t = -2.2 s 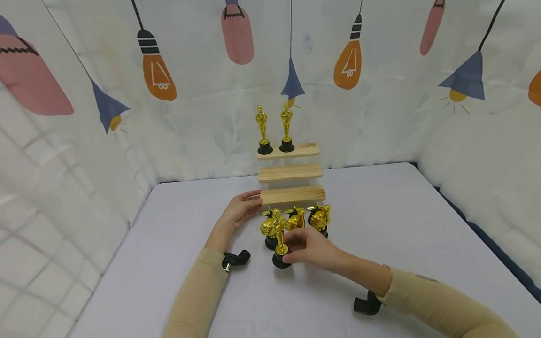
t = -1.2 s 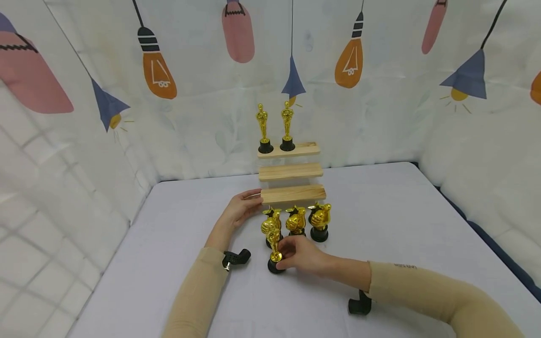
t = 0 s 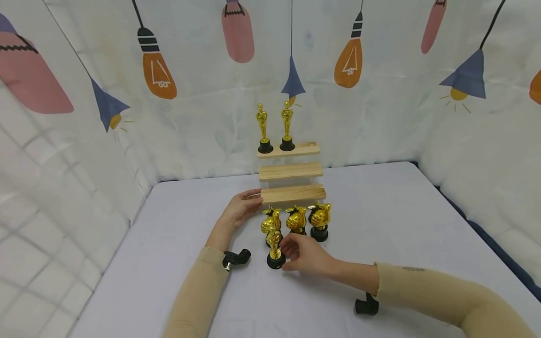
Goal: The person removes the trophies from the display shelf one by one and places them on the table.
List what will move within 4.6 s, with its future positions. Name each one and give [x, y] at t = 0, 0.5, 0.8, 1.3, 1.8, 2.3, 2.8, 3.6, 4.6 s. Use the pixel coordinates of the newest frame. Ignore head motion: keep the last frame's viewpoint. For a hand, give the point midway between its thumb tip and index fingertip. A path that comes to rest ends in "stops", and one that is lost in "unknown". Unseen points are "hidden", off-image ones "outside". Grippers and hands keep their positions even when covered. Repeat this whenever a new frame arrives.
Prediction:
right hand: [273, 261] [282, 264] [283, 260] [284, 222] [284, 190] [287, 166] [290, 149] [286, 139] [280, 138]

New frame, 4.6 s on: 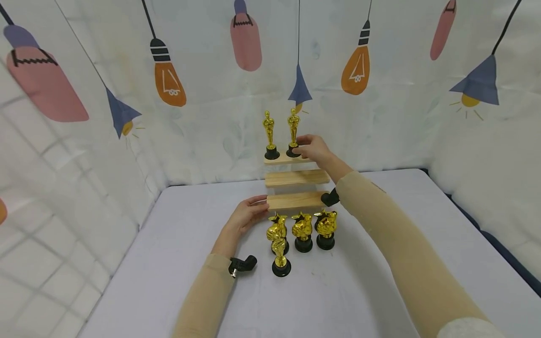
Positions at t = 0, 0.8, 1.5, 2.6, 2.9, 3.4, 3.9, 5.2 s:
gold statuette trophy: [293, 133] [294, 134] [298, 134] [305, 147] [309, 151] [315, 159] [320, 164] [327, 188]
right hand: [286, 143] [285, 146] [288, 144] [296, 160] [300, 164] [307, 171] [311, 178] [314, 206]

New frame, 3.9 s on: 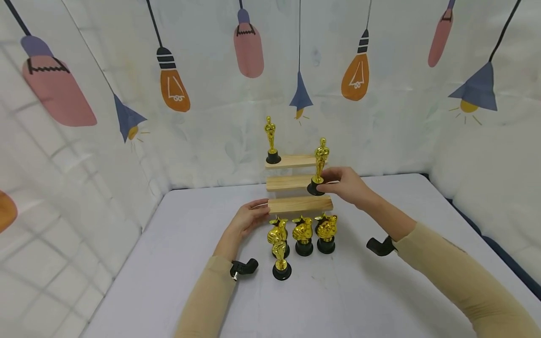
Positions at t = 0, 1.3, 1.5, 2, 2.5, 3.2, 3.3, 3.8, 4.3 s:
gold statuette trophy: [320, 167] [326, 190] [324, 194] [322, 206] [320, 217] [315, 235] [315, 237] [310, 253] [306, 257]
right hand: [311, 181] [314, 208] [314, 212] [312, 224] [311, 235] [307, 253] [306, 256] [302, 266] [299, 269]

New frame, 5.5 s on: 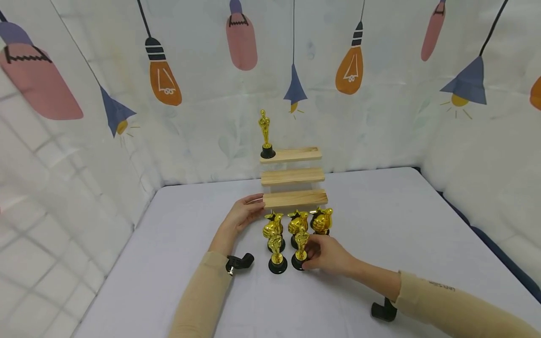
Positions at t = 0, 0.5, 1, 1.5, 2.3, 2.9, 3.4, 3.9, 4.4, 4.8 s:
right hand: [296, 263] [300, 263] [315, 263] [322, 244] [318, 208] [319, 190] [314, 176] [301, 162] [290, 150] [282, 148]

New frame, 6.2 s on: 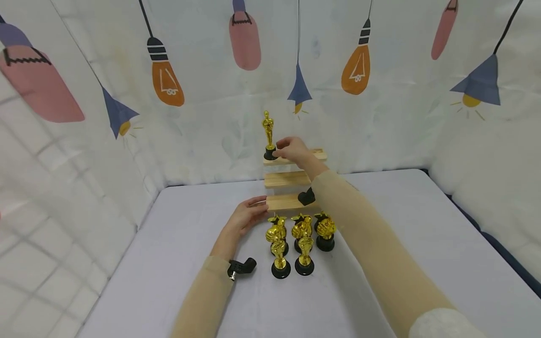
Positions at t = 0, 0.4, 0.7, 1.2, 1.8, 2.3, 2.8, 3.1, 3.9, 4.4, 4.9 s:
gold statuette trophy: [270, 136] [269, 135] [269, 137] [273, 137] [281, 130] [290, 129] [298, 137] [306, 147] [332, 165] [341, 176] [354, 191]
right hand: [266, 148] [262, 149] [262, 150] [265, 150] [274, 145] [283, 145] [291, 155] [298, 164] [320, 184] [330, 196] [341, 210]

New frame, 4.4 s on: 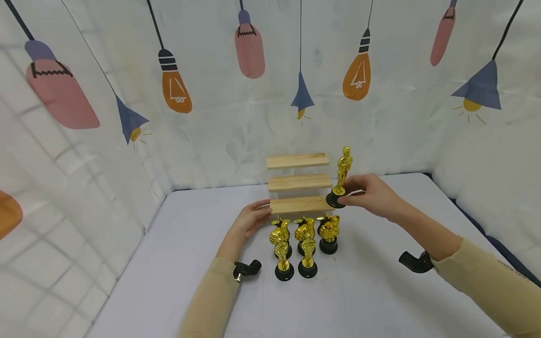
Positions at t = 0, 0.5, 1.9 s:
gold statuette trophy: [341, 177] [354, 192] [338, 247]
right hand: [332, 198] [343, 211] [331, 262]

